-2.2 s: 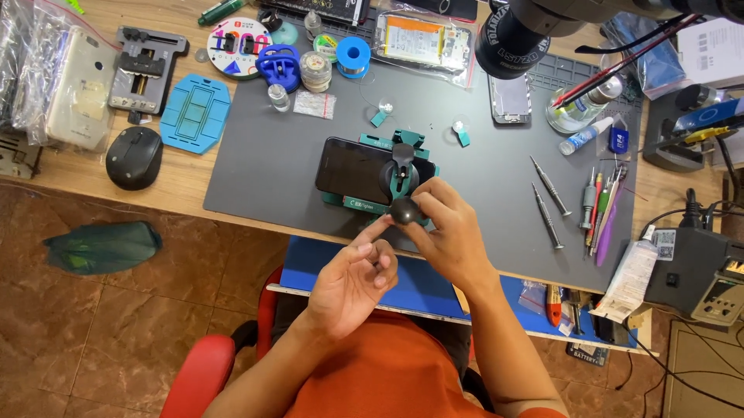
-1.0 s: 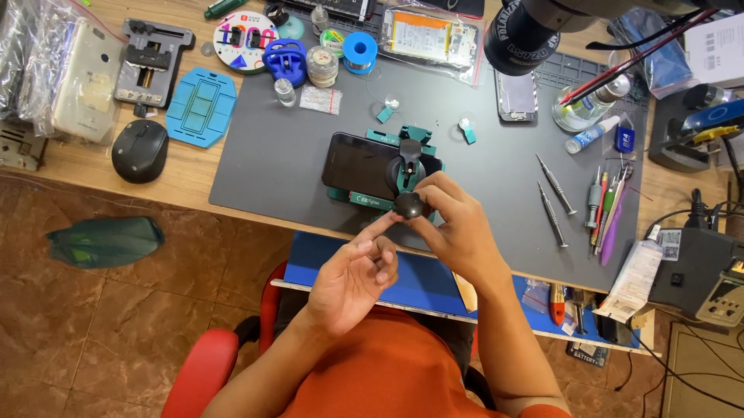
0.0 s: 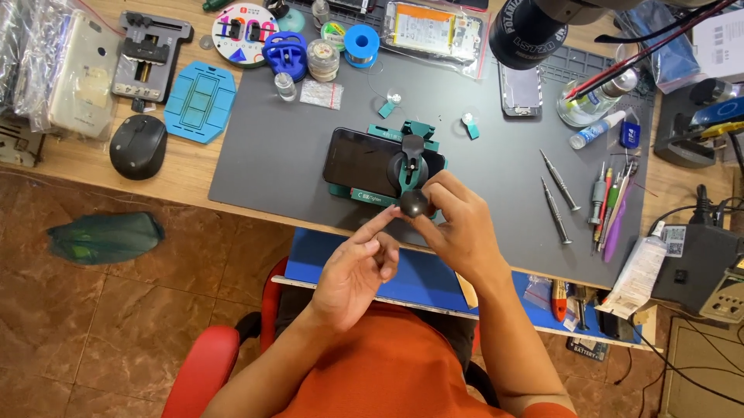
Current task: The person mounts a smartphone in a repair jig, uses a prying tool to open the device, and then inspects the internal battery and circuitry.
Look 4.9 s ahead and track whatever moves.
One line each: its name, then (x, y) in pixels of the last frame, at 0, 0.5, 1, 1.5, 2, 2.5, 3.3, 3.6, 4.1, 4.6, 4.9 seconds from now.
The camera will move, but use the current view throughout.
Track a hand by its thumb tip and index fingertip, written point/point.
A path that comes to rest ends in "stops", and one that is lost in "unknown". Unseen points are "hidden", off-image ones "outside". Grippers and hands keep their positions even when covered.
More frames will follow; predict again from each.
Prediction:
left hand: (373, 246)/(392, 208) (394, 254)/(394, 207) (400, 256)/(396, 208) (400, 260)/(396, 214) (408, 260)/(397, 215) (410, 260)/(398, 216) (408, 260)/(395, 214) (406, 258)/(396, 215) (402, 255)/(396, 216) stops
right hand: (409, 204)/(423, 214) (413, 206)/(415, 210) (412, 205)/(415, 210) (412, 219)/(407, 172) (420, 232)/(384, 185) (388, 215)/(442, 195) (417, 218)/(394, 193) (422, 223)/(393, 188) (383, 208)/(447, 202) (413, 222)/(402, 195) (415, 230)/(394, 179)

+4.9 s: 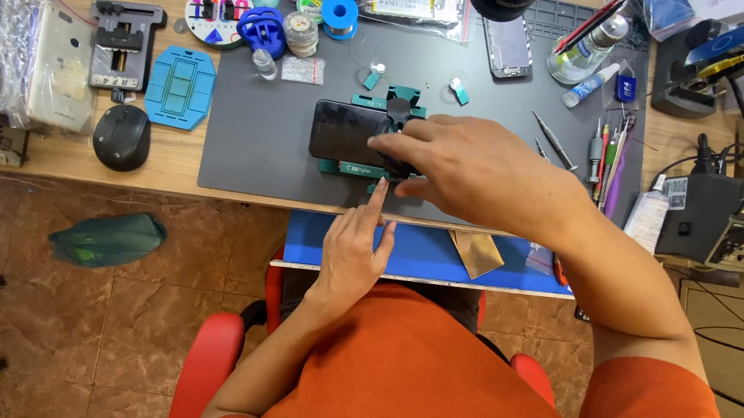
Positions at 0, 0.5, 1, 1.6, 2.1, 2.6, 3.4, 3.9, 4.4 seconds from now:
green repair jig with suction arm: (379, 142) (378, 141) (380, 142) (377, 139) (384, 145) (393, 126) (391, 130) (396, 139) (400, 147)
left hand: (392, 223)/(384, 182) (391, 222)/(382, 183) (385, 210)/(376, 166) (379, 202)/(376, 159) (364, 118)/(374, 105) (375, 121)/(381, 104) (368, 117)/(380, 102) (380, 132)/(367, 128) (374, 115)/(383, 108)
right hand: (402, 194)/(377, 143) (369, 175)/(432, 165) (404, 192)/(376, 132) (404, 192)/(381, 131) (464, 155)/(454, 136) (357, 180)/(403, 156) (403, 167)/(398, 171) (392, 128)/(398, 160) (468, 108)/(455, 117)

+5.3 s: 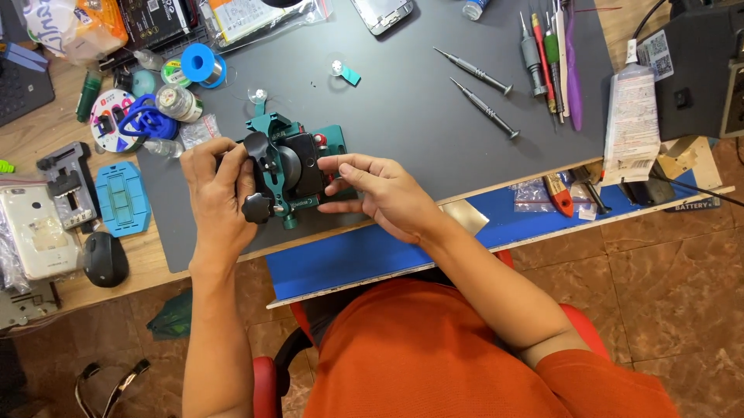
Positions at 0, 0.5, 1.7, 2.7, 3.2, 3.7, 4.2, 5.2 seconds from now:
green repair jig with suction arm: (288, 172) (286, 175) (285, 177) (269, 184) (251, 194) (250, 199) (241, 199) (263, 187)
left hand: (244, 162)/(254, 150) (241, 161)/(251, 154) (246, 166)/(252, 156) (256, 210)/(223, 164) (263, 210)/(223, 175) (257, 211)/(229, 184) (284, 214)/(283, 207) (288, 210)/(289, 206)
right hand: (341, 168)/(320, 164) (333, 149)/(322, 137) (315, 135)/(314, 134) (315, 197)/(298, 131) (268, 227)/(237, 222) (233, 233)/(267, 175) (264, 241)/(244, 181) (278, 211)/(275, 211)

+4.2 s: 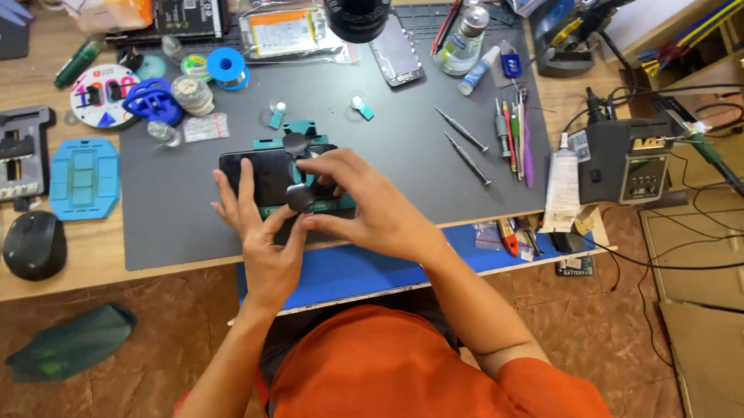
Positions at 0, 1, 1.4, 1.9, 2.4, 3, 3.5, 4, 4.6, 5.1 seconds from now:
green repair jig with suction arm: (293, 180) (296, 179) (294, 179) (294, 178) (296, 179) (284, 180) (269, 186) (266, 192) stops
left hand: (306, 209)/(304, 203) (309, 206)/(311, 203) (315, 205)/(302, 211) (308, 207)/(305, 204) (315, 210)/(298, 210) (255, 217)/(234, 205) (238, 235)/(229, 226) (225, 247)/(218, 242) (321, 262)/(313, 222) (280, 235)/(272, 218)
right hand: (304, 223)/(300, 164) (310, 202)/(306, 203) (309, 199)/(298, 198) (297, 202)/(305, 192) (305, 200)/(309, 202) (313, 209)/(295, 203) (311, 210)/(306, 207) (320, 204)/(316, 196) (314, 208)/(318, 200) (292, 131)/(290, 119)

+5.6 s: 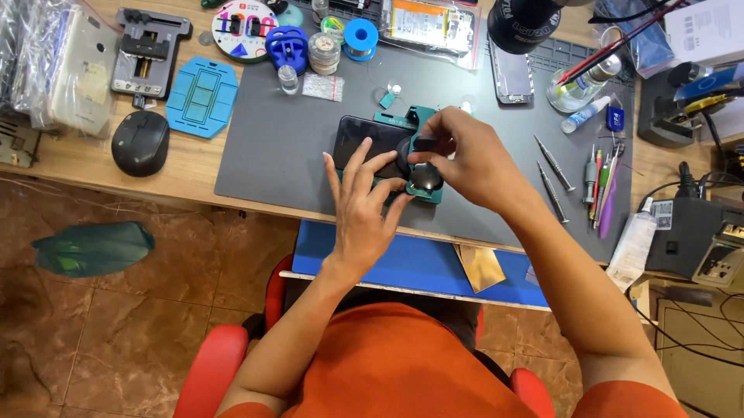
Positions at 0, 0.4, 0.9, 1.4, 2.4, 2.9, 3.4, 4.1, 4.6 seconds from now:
green repair jig with suction arm: (400, 161) (406, 159) (404, 157) (413, 153) (419, 161) (419, 161) (395, 160) stops
left hand: (411, 190)/(403, 187) (415, 191)/(403, 185) (415, 189)/(404, 184) (429, 180)/(416, 148) (438, 191)/(453, 149) (417, 139)/(427, 103) (407, 202)/(392, 221) (389, 199)/(405, 211) (382, 200)/(397, 213)
right hand: (417, 162)/(425, 140) (428, 171)/(427, 133) (419, 177)/(394, 121) (453, 85)/(433, 54) (476, 139)/(457, 135) (414, 215)/(389, 209) (459, 205)/(448, 192) (458, 179)/(445, 170) (451, 179)/(435, 173)

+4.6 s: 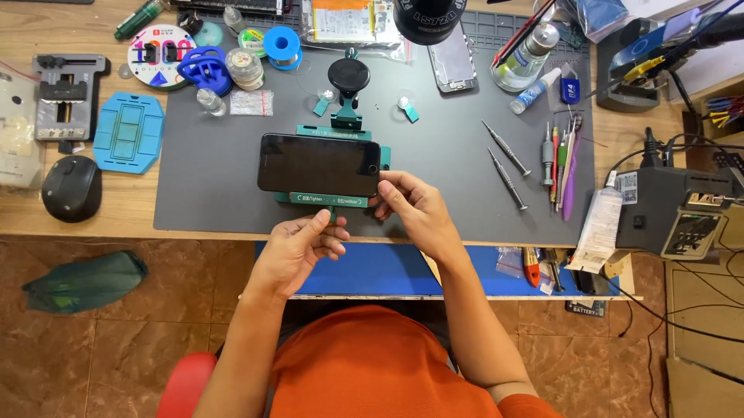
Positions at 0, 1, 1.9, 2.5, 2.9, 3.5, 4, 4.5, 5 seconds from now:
black smartphone: (319, 166) (321, 164) (320, 164) (319, 165) (283, 164) (219, 189) (437, 168) (458, 171) (449, 164)
left hand: (323, 214)/(343, 223) (330, 212)/(347, 221) (323, 213)/(345, 219) (279, 215)/(321, 225) (234, 168)/(228, 153) (121, 160)/(130, 118) (463, 213)/(412, 96) (479, 198)/(428, 114) (460, 171)/(419, 118)
right hand: (386, 184)/(372, 179) (389, 180)/(377, 174) (385, 165)/(383, 141) (390, 167)/(386, 151) (345, 186)/(335, 160) (353, 232)/(364, 176) (456, 223)/(464, 182) (482, 214)/(481, 184) (516, 190)/(498, 171)

